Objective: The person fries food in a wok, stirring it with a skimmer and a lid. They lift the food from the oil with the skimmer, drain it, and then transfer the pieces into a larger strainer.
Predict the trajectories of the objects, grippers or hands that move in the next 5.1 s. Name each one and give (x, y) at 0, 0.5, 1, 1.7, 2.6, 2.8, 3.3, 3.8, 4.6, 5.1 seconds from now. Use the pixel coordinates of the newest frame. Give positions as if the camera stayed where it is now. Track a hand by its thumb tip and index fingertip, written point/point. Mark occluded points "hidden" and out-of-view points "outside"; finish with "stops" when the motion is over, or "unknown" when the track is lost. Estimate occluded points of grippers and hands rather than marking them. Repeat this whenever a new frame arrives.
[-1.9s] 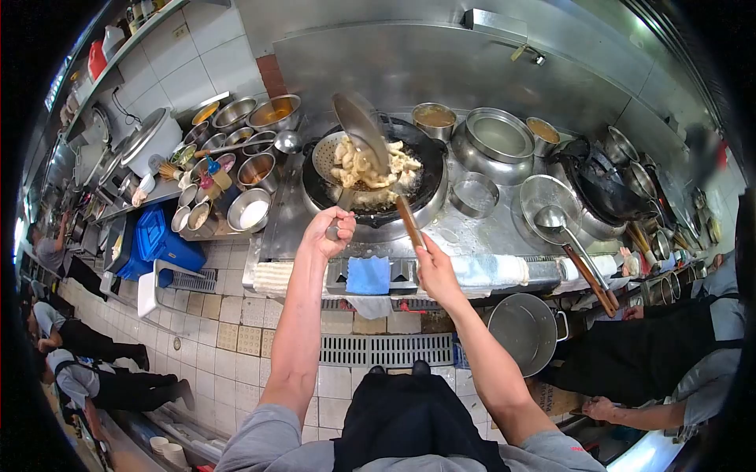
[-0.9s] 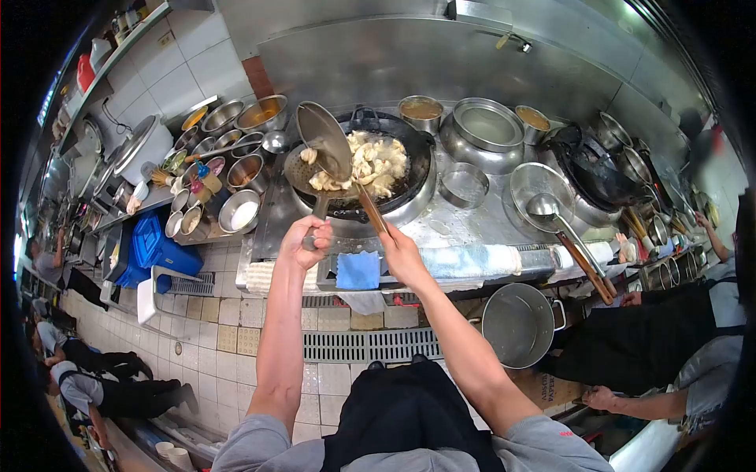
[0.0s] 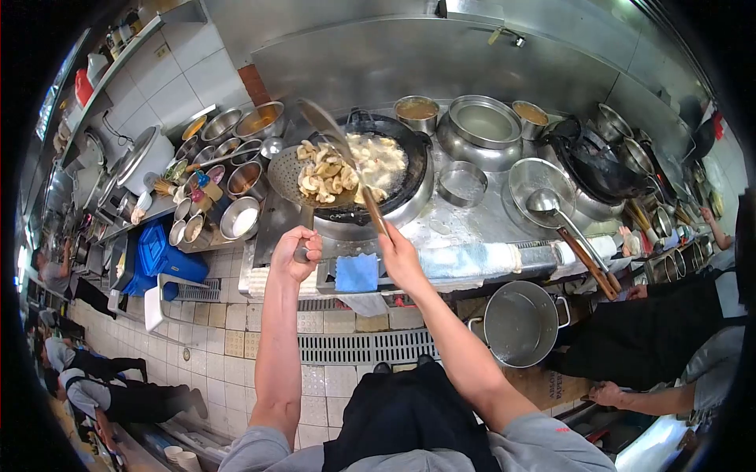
perforated steel skimmer: (305, 173) (303, 178) (298, 174) (296, 145) (340, 122) (342, 119) (326, 126) (304, 143) (311, 160) (296, 148)
wood-handled mesh strainer: (327, 131) (325, 117) (322, 137) (328, 135) (391, 129) (396, 127) (378, 118) (392, 121) (385, 135) (403, 129)
batch of fried food pieces: (345, 170) (345, 176) (348, 173) (365, 171) (369, 161) (371, 159) (372, 160) (367, 173) (359, 169) (353, 168)
left hand: (311, 232)/(308, 235) (314, 226)/(316, 227) (312, 224)/(307, 229) (318, 219)/(312, 221) (342, 183)/(342, 185) (341, 185)/(339, 184) (317, 211)/(308, 205) (309, 240)/(298, 231) (334, 221)/(330, 223) (307, 207)/(306, 211)
right hand: (389, 234)/(392, 215) (391, 215)/(388, 197) (385, 247)/(384, 231) (382, 237)/(379, 222) (424, 186)/(422, 192) (431, 182)/(430, 189) (441, 196)/(433, 188) (455, 202)/(452, 189) (410, 196)/(406, 198) (429, 199)/(428, 195)

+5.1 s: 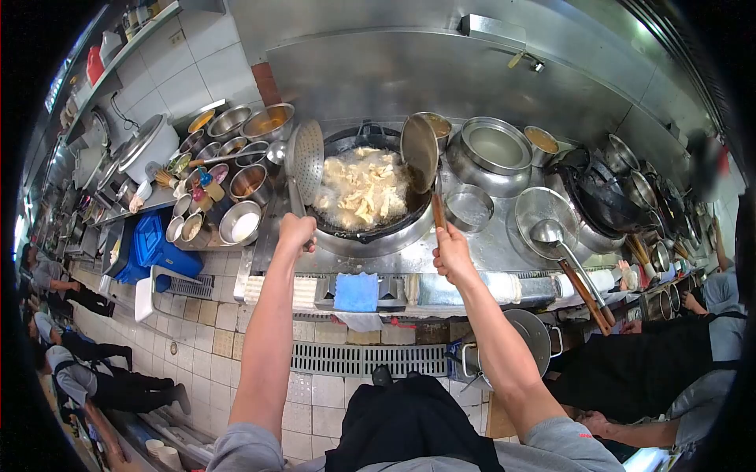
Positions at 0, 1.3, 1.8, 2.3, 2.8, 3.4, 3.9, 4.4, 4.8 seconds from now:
perforated steel skimmer: (306, 162) (317, 183) (320, 187) (316, 189) (322, 194) stops
wood-handled mesh strainer: (419, 153) (341, 157) (329, 133) (322, 159) (322, 139) (320, 157) (320, 144) (309, 138) (312, 103)
batch of fried food pieces: (364, 189) (352, 186) (349, 186) (348, 191) (354, 193) (356, 192) (350, 191) stops
left hand: (313, 225)/(311, 229) (328, 222)/(324, 227) (328, 238)/(333, 236) (325, 236)/(332, 234) (328, 239)/(337, 237) (331, 240)/(342, 238) (329, 239)/(338, 238) (325, 240)/(335, 239) (323, 240)/(334, 239)
right hand: (440, 229)/(438, 224) (406, 280)/(406, 259) (411, 251)/(411, 231) (393, 242)/(392, 225) (401, 237)/(399, 219) (392, 245)/(388, 231) (389, 256)/(389, 240) (389, 259)/(389, 239) (399, 259)/(401, 236)

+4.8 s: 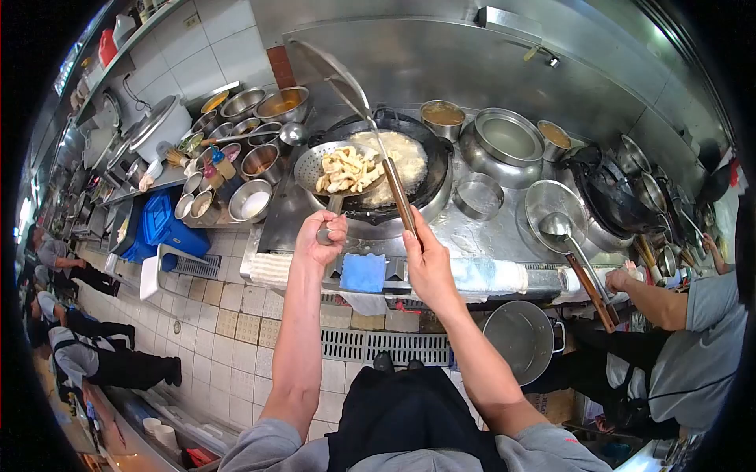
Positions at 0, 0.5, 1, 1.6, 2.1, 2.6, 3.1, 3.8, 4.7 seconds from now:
perforated steel skimmer: (334, 169) (338, 173) (343, 174) (348, 175) (349, 168) (344, 167) (331, 151) (325, 134) (364, 124)
wood-handled mesh strainer: (330, 78) (338, 151) (335, 117) (351, 143) (351, 135) (356, 126) (360, 128) (366, 138) (419, 138)
batch of fried food pieces: (358, 168) (369, 170) (371, 172) (378, 172) (378, 167) (382, 170) (379, 164) (399, 168) (392, 163)
left hand: (333, 214)/(343, 214) (341, 217)/(348, 218) (342, 220)/(351, 221) (344, 221)/(354, 221) (345, 222)/(356, 222) (341, 217)/(351, 217) (345, 210)/(342, 213) (338, 208)/(334, 211) (370, 184)/(370, 184)
right hand: (408, 234)/(411, 211) (399, 250)/(401, 232) (406, 239)/(407, 219) (417, 252)/(417, 234) (416, 256)/(419, 237) (417, 248)/(417, 232) (403, 238)/(405, 224) (405, 250)/(406, 232) (431, 208)/(428, 212)

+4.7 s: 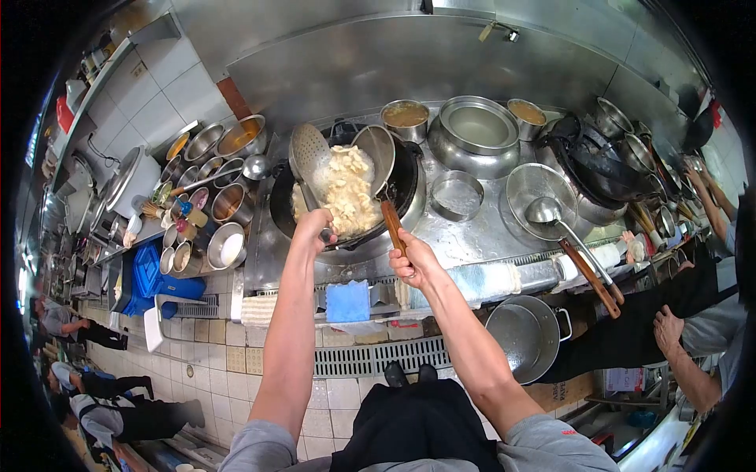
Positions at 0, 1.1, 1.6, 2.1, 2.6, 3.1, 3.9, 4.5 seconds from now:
perforated steel skimmer: (311, 156) (272, 211) (264, 205) (260, 189) (292, 184) (293, 184) (286, 196) (277, 199)
wood-handled mesh strainer: (372, 158) (273, 156) (280, 170) (329, 143) (381, 178) (381, 183) (270, 128) (293, 121)
batch of fried food pieces: (348, 191) (316, 208) (339, 202) (333, 209) (343, 204) (344, 201) (315, 201) (312, 202)
left hand: (331, 218)/(331, 219) (290, 263)/(292, 263) (289, 261)/(287, 265) (292, 271)/(285, 270) (318, 261)/(314, 266) (313, 255)/(311, 258) (296, 255)/(303, 251) (281, 260)/(296, 253)
right hand: (399, 232)/(397, 237) (371, 289)/(374, 264) (355, 274)/(354, 254) (398, 271)/(402, 258) (394, 264)/(392, 265) (411, 262)/(406, 268) (383, 283)/(384, 258) (407, 278)/(407, 248)

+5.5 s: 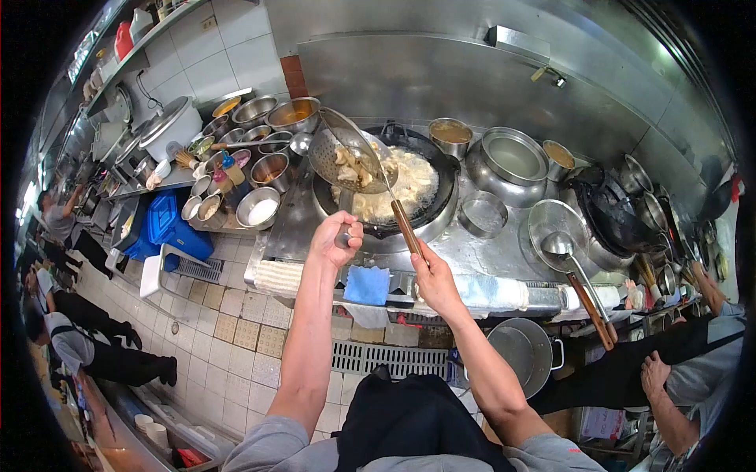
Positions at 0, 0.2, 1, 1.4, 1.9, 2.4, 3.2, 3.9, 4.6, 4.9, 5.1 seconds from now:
perforated steel skimmer: (348, 159) (347, 164) (337, 164) (343, 151) (333, 138) (363, 139) (370, 139) (332, 149) (363, 151) (366, 144) (374, 132)
wood-handled mesh strainer: (353, 144) (349, 132) (367, 141) (368, 150) (439, 136) (419, 150) (436, 156) (470, 130) (422, 150) (418, 137) (421, 133)
batch of fried food pieces: (383, 179) (381, 182) (385, 181) (392, 182) (389, 177) (386, 182) (389, 192) (389, 192) (392, 184) (395, 179) (402, 175)
left hand: (353, 219)/(357, 217) (351, 222)/(356, 221) (349, 225)/(346, 226) (354, 219)/(351, 220) (336, 201)/(330, 201) (356, 205)/(350, 199) (334, 233)/(327, 222) (316, 240)/(307, 235) (349, 205)/(346, 204) (349, 205)/(346, 205) (348, 207)/(340, 202)
right hand: (414, 258)/(415, 240) (410, 259)/(413, 240) (408, 259)/(406, 246) (408, 264)/(408, 249) (462, 215)/(460, 207) (452, 218)/(449, 223) (496, 266)/(488, 254) (497, 189)/(498, 181) (455, 212)/(452, 218) (460, 215)/(452, 216) (475, 227)/(470, 216)

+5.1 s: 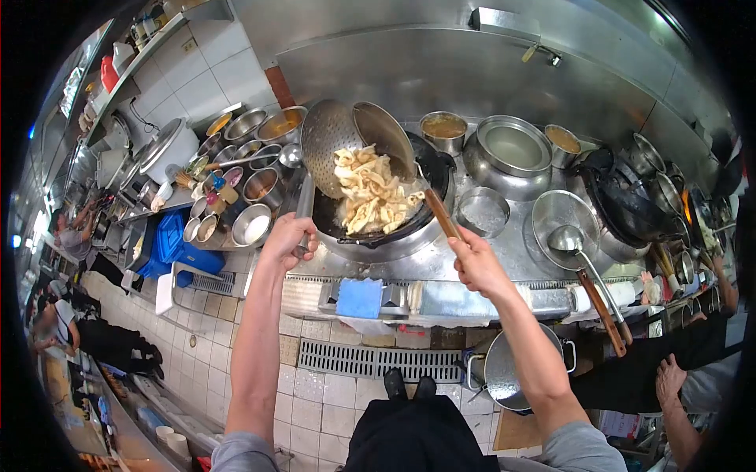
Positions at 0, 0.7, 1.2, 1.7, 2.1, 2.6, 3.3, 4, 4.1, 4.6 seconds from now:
perforated steel skimmer: (333, 146) (334, 147) (318, 145) (328, 183) (356, 186) (359, 178) (328, 145) (320, 144) (316, 147) (300, 166)
wood-handled mesh strainer: (384, 140) (388, 152) (369, 151) (381, 176) (378, 167) (405, 124) (378, 198) (370, 169) (361, 173) (392, 159)
batch of fried food pieces: (371, 189) (384, 207) (362, 193) (366, 194) (368, 188) (363, 175) (333, 140) (323, 141) (321, 144) (304, 163)
left hand: (314, 231)/(307, 226) (306, 244)/(299, 234) (286, 196)/(282, 193) (299, 229)/(301, 233) (356, 220)/(363, 225) (337, 222)/(351, 223) (292, 196)/(311, 197) (283, 198)/(301, 197) (281, 201)/(300, 201) (284, 229)/(296, 226)
right hand: (453, 241)/(450, 227) (489, 268)/(491, 244) (437, 189)/(440, 182) (425, 266)/(437, 250) (393, 269)/(405, 254) (445, 227)/(449, 212) (398, 243)/(398, 254) (402, 229)/(403, 236) (400, 230)/(403, 240) (459, 247)/(457, 246)

